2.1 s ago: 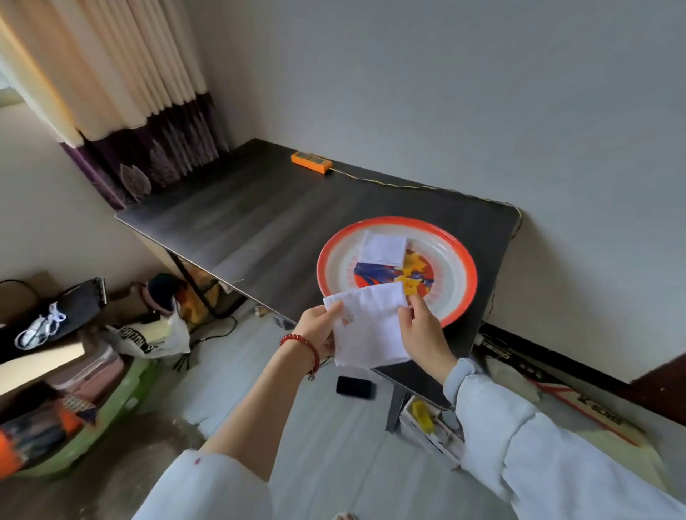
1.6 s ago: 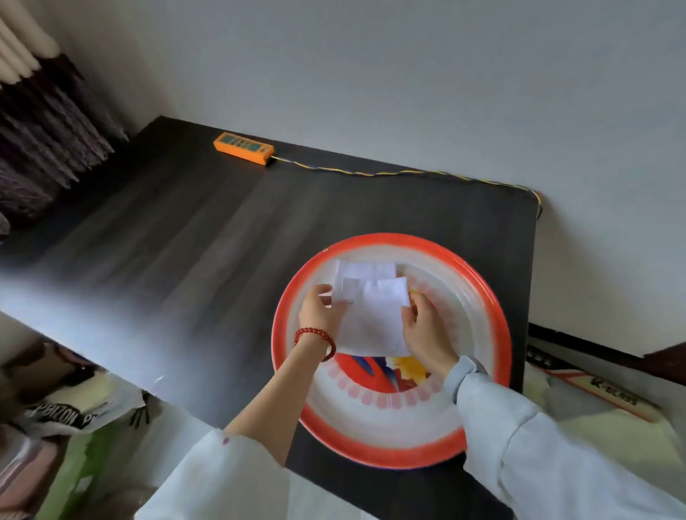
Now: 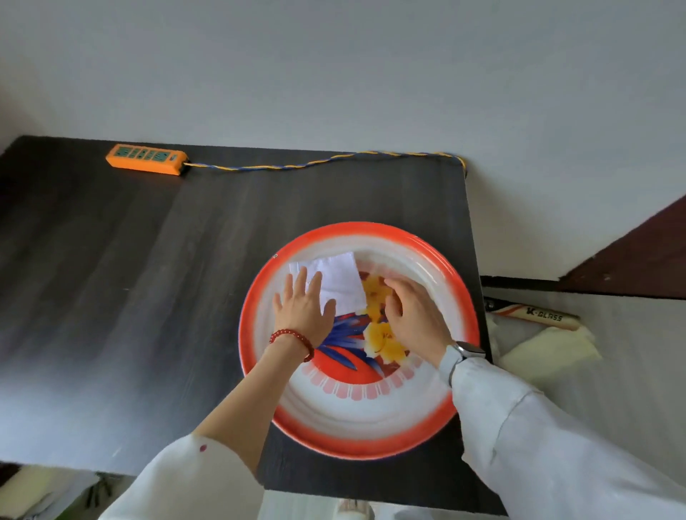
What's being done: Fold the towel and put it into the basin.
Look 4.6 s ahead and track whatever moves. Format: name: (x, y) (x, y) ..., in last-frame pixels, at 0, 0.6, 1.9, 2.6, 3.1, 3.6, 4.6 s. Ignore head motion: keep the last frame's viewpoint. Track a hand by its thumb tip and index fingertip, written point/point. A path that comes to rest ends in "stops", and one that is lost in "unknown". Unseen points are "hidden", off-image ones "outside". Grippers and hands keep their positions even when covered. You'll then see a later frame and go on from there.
left hand: (329, 297)/(316, 269) outside unknown
right hand: (387, 293)/(382, 274) outside unknown

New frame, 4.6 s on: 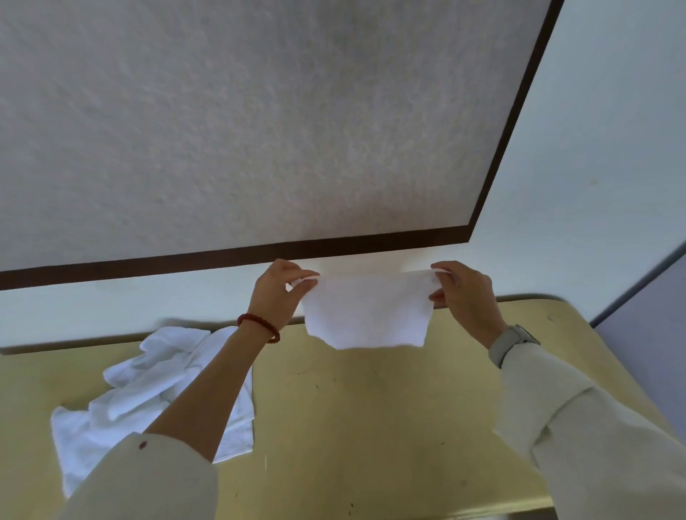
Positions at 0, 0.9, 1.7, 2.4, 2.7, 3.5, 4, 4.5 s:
white towel: (370, 309) (367, 401) (364, 399) (362, 398) (359, 395) (360, 398) (361, 395) (365, 399)
left hand: (309, 276)/(314, 270) (310, 389)/(310, 392) (304, 366)/(305, 369) (306, 363)/(300, 364) (325, 381)/(329, 373) (335, 360)/(337, 364) (335, 380)/(343, 366) (352, 396)/(347, 373)
right hand: (445, 270)/(431, 267) (423, 381)/(421, 385) (411, 359)/(412, 361) (410, 360)/(418, 359) (382, 383)/(376, 374) (369, 367)/(368, 368) (376, 378)/(367, 367) (380, 388)/(378, 368)

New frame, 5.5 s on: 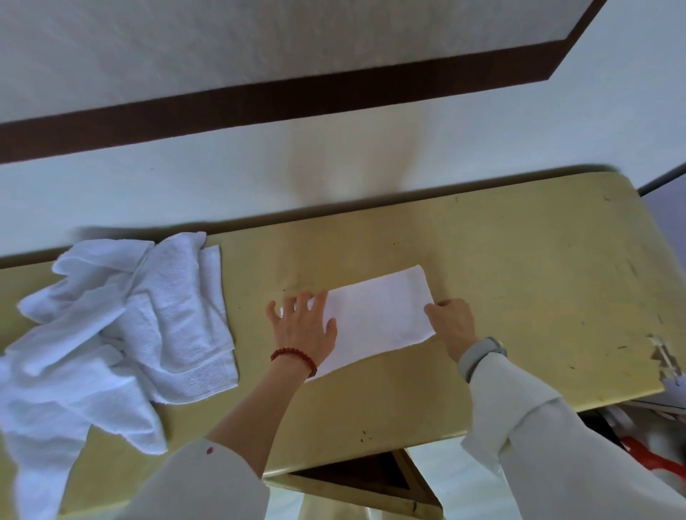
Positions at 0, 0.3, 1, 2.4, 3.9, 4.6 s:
white towel: (364, 319) (374, 316) (368, 284) (365, 306) stops
left hand: (331, 314)/(322, 289) (328, 306)/(324, 289) (340, 212)/(341, 211) (332, 344)/(333, 333) (336, 347)/(364, 324) (348, 329)/(367, 327)
right hand: (432, 313)/(429, 319) (419, 253)/(415, 253) (398, 205)/(396, 208) (396, 340)/(395, 333) (416, 298)/(412, 286) (411, 290)/(399, 281)

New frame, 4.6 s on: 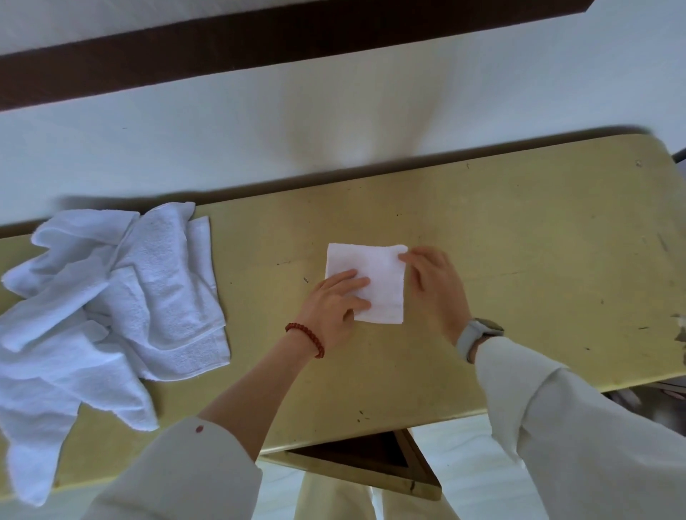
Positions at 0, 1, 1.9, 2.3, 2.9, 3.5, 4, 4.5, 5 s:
white towel: (367, 282) (373, 283) (359, 293) (298, 261) hidden hidden hidden hidden hidden
left hand: (346, 306)/(367, 305) (359, 282)/(349, 242) (330, 291)/(319, 262) (279, 273)/(274, 260) unknown
right hand: (415, 265)/(402, 256) (390, 285)/(406, 259) (359, 268)/(365, 266) (302, 240)/(306, 233) unknown

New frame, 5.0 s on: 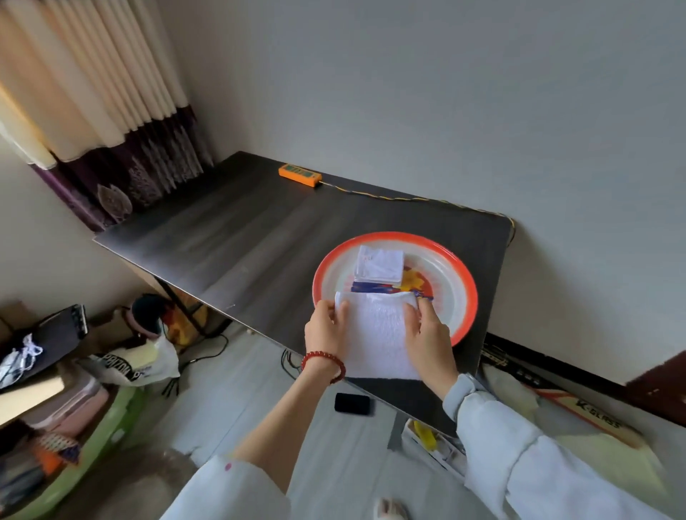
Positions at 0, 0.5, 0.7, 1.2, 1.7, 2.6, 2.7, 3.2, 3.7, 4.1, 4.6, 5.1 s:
white towel: (377, 335) (376, 262) (378, 255) (378, 261) (378, 260) hidden hidden hidden hidden hidden hidden hidden
left hand: (339, 300)/(341, 313) (355, 242)/(356, 246) (359, 239)/(359, 241) (362, 245)/(359, 245) (370, 259)/(372, 245) outside unknown
right hand: (405, 301)/(398, 304) (400, 250)/(399, 256) (400, 241)/(399, 247) (397, 250)/(404, 247) (387, 259)/(394, 253) unknown

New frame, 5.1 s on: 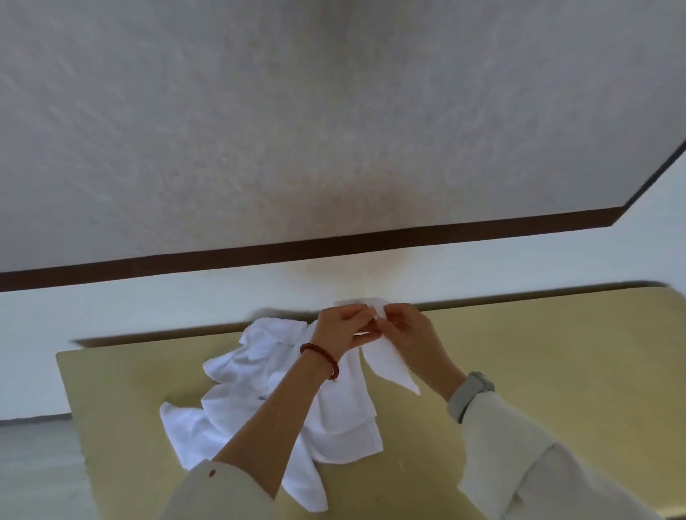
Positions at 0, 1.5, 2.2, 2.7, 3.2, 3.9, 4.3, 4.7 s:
white towel: (384, 348) (532, 290) (495, 406) (481, 398) (478, 397) (482, 394) (479, 400) (484, 399)
left hand: (371, 314)/(379, 316) (487, 243)/(486, 240) (442, 411)/(441, 408) (420, 363)/(415, 365) (415, 366)/(411, 366) (438, 371)/(433, 361) (468, 401)/(456, 376) (474, 397)/(456, 364)
right hand: (377, 317)/(377, 309) (605, 249)/(595, 253) (561, 409)/(560, 412) (540, 367)/(533, 365) (531, 362)/(525, 361) (534, 372)/(523, 365) (496, 396)/(488, 373) (524, 399)/(516, 379)

